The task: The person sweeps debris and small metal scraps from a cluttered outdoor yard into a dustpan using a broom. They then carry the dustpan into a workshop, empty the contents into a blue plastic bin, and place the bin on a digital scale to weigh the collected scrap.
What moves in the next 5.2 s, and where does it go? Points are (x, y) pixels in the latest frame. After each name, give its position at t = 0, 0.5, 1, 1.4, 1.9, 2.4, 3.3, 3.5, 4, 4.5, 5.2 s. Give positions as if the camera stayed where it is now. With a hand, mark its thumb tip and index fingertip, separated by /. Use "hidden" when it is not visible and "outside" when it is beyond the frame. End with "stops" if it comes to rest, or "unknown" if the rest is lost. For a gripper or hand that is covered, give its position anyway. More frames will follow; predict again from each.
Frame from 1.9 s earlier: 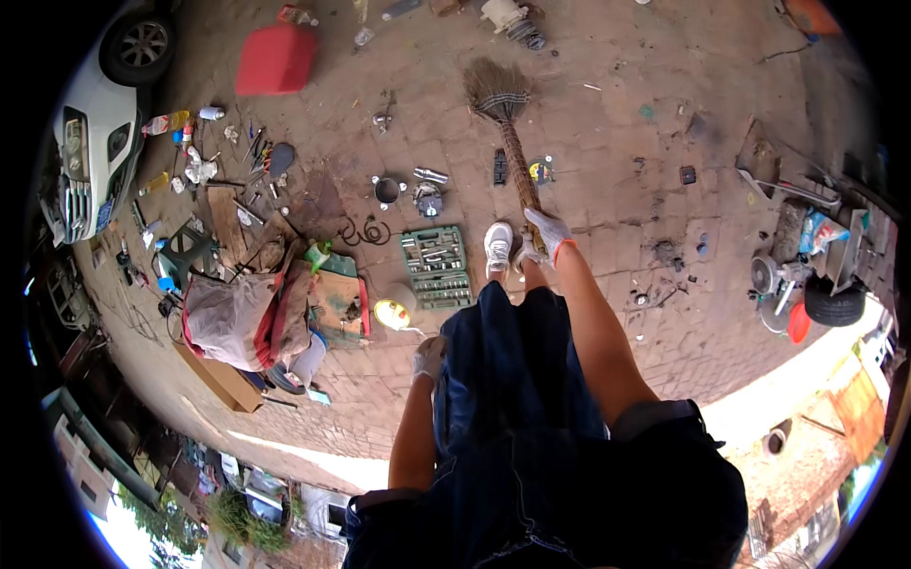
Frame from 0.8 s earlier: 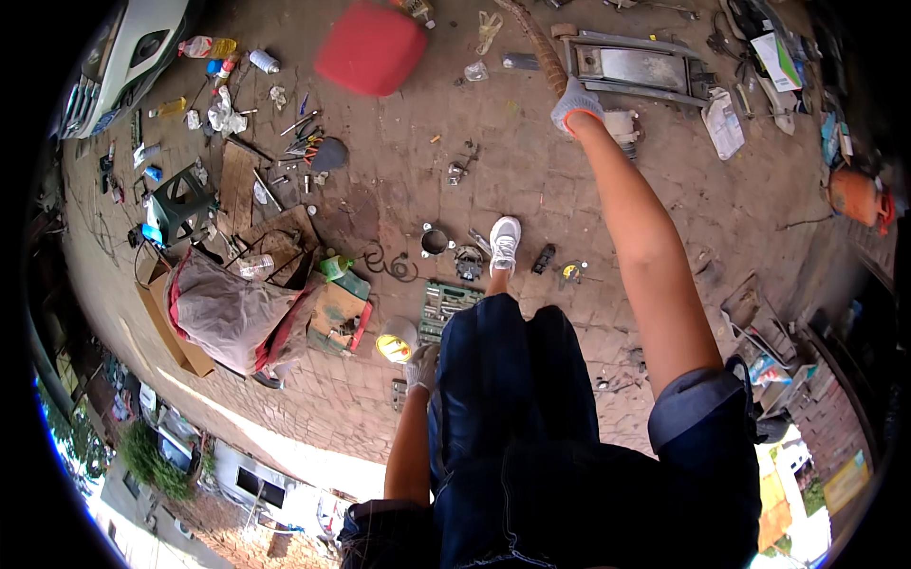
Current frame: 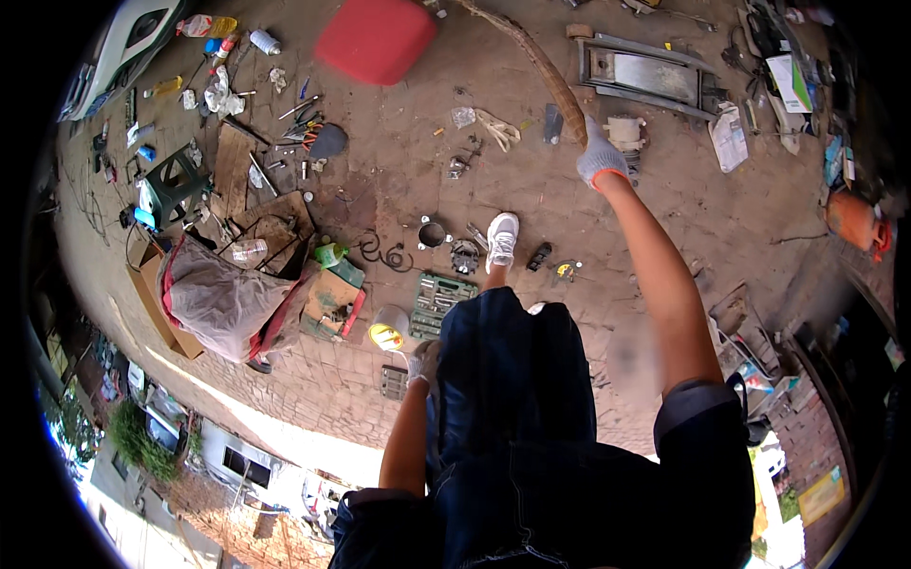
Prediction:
straw broom: (530, 50) (567, 165) (526, 106) (560, 172) (482, 218) (576, 283) (540, 279) (583, 303) (582, 313) (632, 369) (642, 321)
dirty off-white work glove: (497, 128) (496, 135) (510, 190) (510, 190) (510, 190) (510, 190) (510, 190) (510, 190) (510, 190) (674, 317) (662, 303)
flat dark gray and yellow piece: (552, 124) (552, 124) (552, 124) (552, 124) (552, 124) (591, 146) stops
left hand: (439, 344)/(439, 342) (448, 350)/(452, 344) (442, 371)/(445, 364) (451, 371)/(452, 364) (448, 371)/(452, 363) (451, 369)/(454, 364) (446, 370)/(450, 360) (451, 374)/(453, 365) (459, 368)/(460, 361) (457, 364)/(455, 361) (442, 320)/(440, 319)
right hand: (587, 156)/(590, 118) (632, 257)/(629, 226) (564, 221)/(575, 183) (593, 276)/(605, 240) (489, 281)/(489, 278) (559, 344)/(560, 341) (525, 338)/(527, 330) (560, 358)/(563, 351) (557, 369)/(558, 362) (602, 404)/(603, 396) (611, 351)/(609, 351)

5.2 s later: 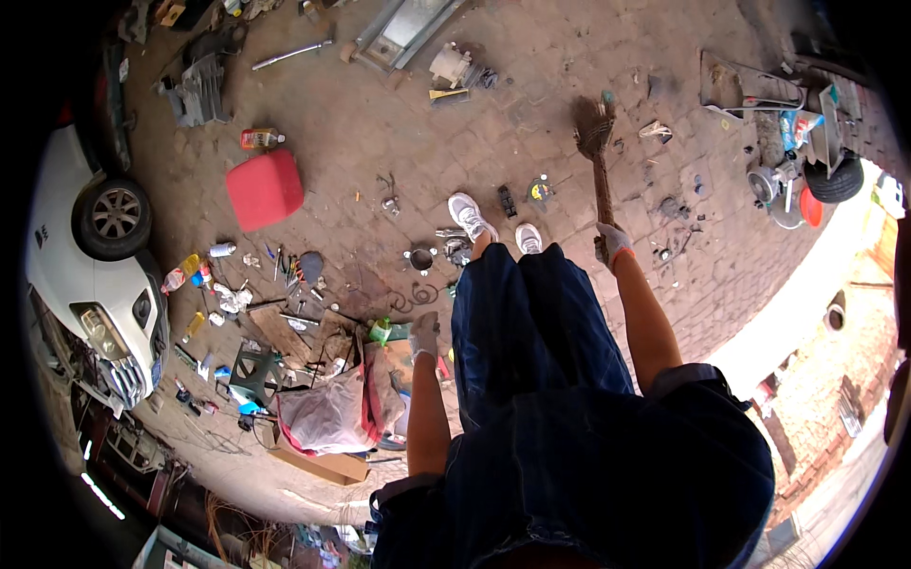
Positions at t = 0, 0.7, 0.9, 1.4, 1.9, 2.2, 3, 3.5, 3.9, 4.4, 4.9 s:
straw broom: (599, 174) (569, 112) (627, 101) (577, 34) (619, 39) (605, 54) (613, 92) (678, 184) (632, 188) (658, 182) (692, 196)
left hand: (431, 313)/(435, 314) (432, 269)/(436, 275) (474, 251)/(474, 256) (567, 138)/(560, 150) (528, 138)/(518, 152) (490, 92)/(481, 106) (480, 78)/(470, 85) (523, 89)/(507, 99) (543, 84)/(527, 92) (543, 94)/(528, 101) (556, 74)/(535, 78)
right hand: (596, 222)/(598, 224) (591, 174)/(591, 172) (639, 158)/(637, 156) (589, 77)/(586, 79) (630, 87)/(625, 90) (610, 97)/(606, 102) (609, 143)/(600, 147) (661, 227)/(655, 230) (613, 236)/(612, 243) (634, 237)/(630, 241) (670, 236)/(664, 239)

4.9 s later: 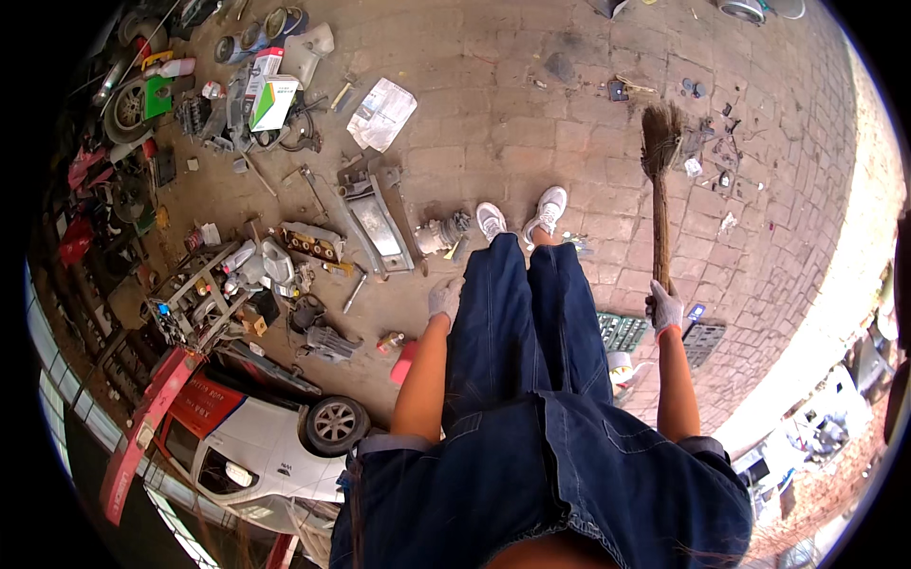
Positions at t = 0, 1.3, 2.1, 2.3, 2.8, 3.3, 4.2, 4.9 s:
straw broom: (660, 202) (454, 121) (441, 77) (530, 87) (566, 126) (614, 156) (583, 139) (605, 122)
left hand: (460, 278)/(458, 281) (393, 250)/(399, 254) (391, 235)/(397, 239) (402, 237)/(408, 241) (424, 222)/(428, 225) (438, 209)/(439, 214) (441, 210)/(442, 215) (441, 217)/(443, 222)
right hand: (651, 281)/(655, 276) (482, 170)/(482, 177) (452, 124)/(454, 128) (528, 135)/(529, 140) (548, 212)/(558, 209) (602, 216)/(600, 216) (578, 202)/(576, 202) (586, 198)/(588, 195)

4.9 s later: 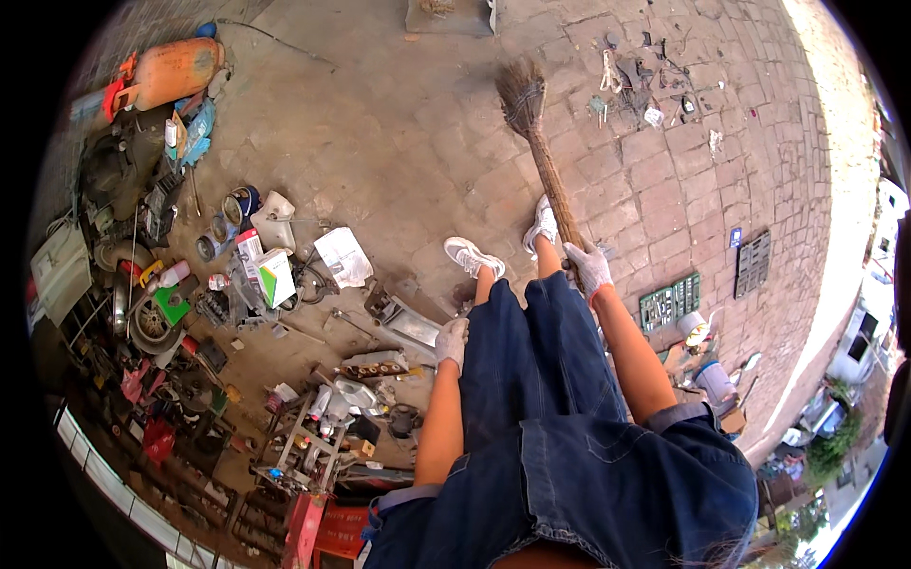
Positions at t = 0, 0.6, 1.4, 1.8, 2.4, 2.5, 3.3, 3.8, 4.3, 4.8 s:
straw broom: (542, 159) (546, 133) (592, 105) (553, 133) (557, 115) (558, 117) (562, 106) (572, 114) (566, 107) (567, 96)
left hand: (461, 320)/(465, 320) (461, 319)/(466, 320) (492, 223)/(488, 225) (482, 158)/(480, 150) (490, 135)/(485, 128) (502, 146)/(497, 136) (488, 131)/(484, 127) (558, 229)/(557, 224) (526, 195)/(524, 200) (572, 131)/(561, 131)
right hand: (566, 243)/(567, 234) (555, 183)/(556, 186) (602, 175)/(591, 174) (547, 187)/(551, 187) (536, 167)/(552, 169) (540, 166)/(554, 169) (532, 156)/(546, 157) (544, 156)/(556, 157) (546, 159)/(545, 162) (563, 174)/(558, 170)

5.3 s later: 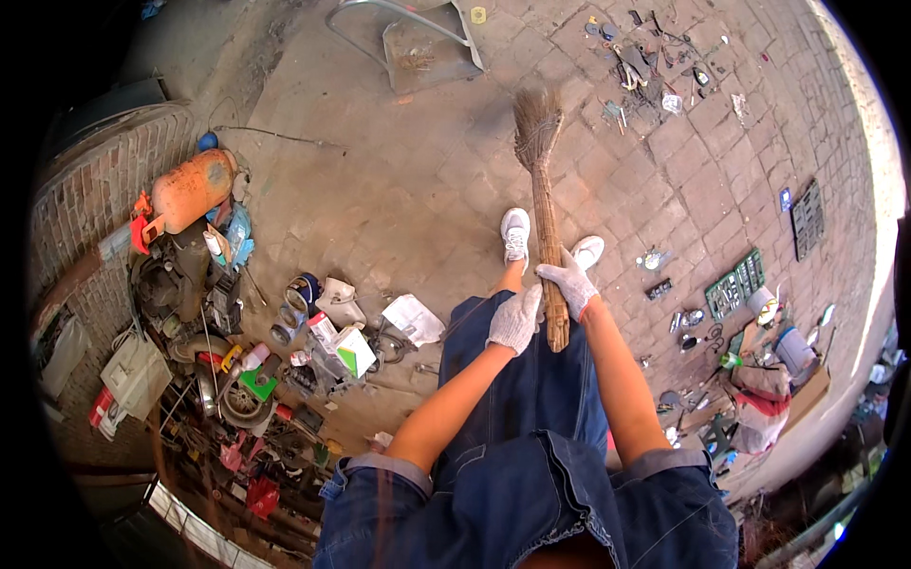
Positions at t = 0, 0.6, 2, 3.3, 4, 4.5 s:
straw broom: (544, 213) (435, 149) (622, 213) (551, 108) (340, 109) (289, 120)
long-handled metal dustpan: (430, 50) (430, 50) (430, 50) (416, 148) (384, 206) (382, 203)
left hand: (542, 299)/(536, 296) (428, 322)/(435, 324) (367, 17)/outside (325, 185)/(323, 206) (335, 274)/(356, 284) (333, 265)/(325, 263)
right hand: (540, 267)/(544, 249) (441, 182)/(443, 186) (603, 216)/(604, 222) (572, 203)/(572, 211) (375, 164)/(396, 136) (317, 138)/(320, 118)

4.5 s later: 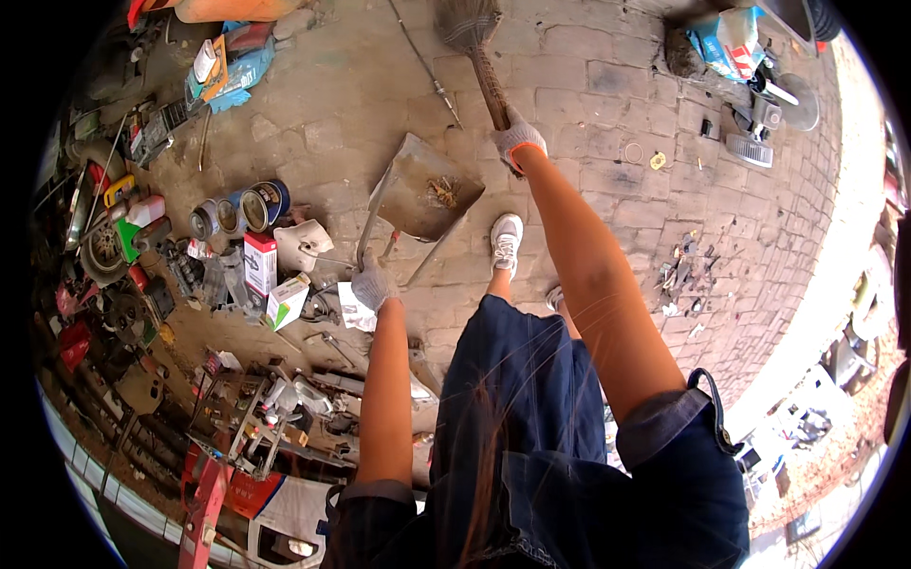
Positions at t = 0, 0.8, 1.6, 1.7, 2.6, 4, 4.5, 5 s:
straw broom: (484, 74) (608, 79) (508, 128) (539, 144) (631, 113) (687, 154) (692, 158) (672, 165)
left hand: (378, 260)/(368, 250) (365, 254)/(359, 251) (356, 260)/(350, 256) (355, 246)/(366, 258) (349, 262)/(344, 257) (347, 256)/(339, 252) (351, 251)/(344, 253) (350, 254)/(345, 263)
right hand: (498, 139)/(512, 114) (590, 127)/(609, 116) (511, 210)/(531, 186) (533, 227)/(553, 203) (611, 166)/(628, 156) (674, 173)/(670, 175) (674, 181)/(674, 183) (654, 202)/(664, 198)

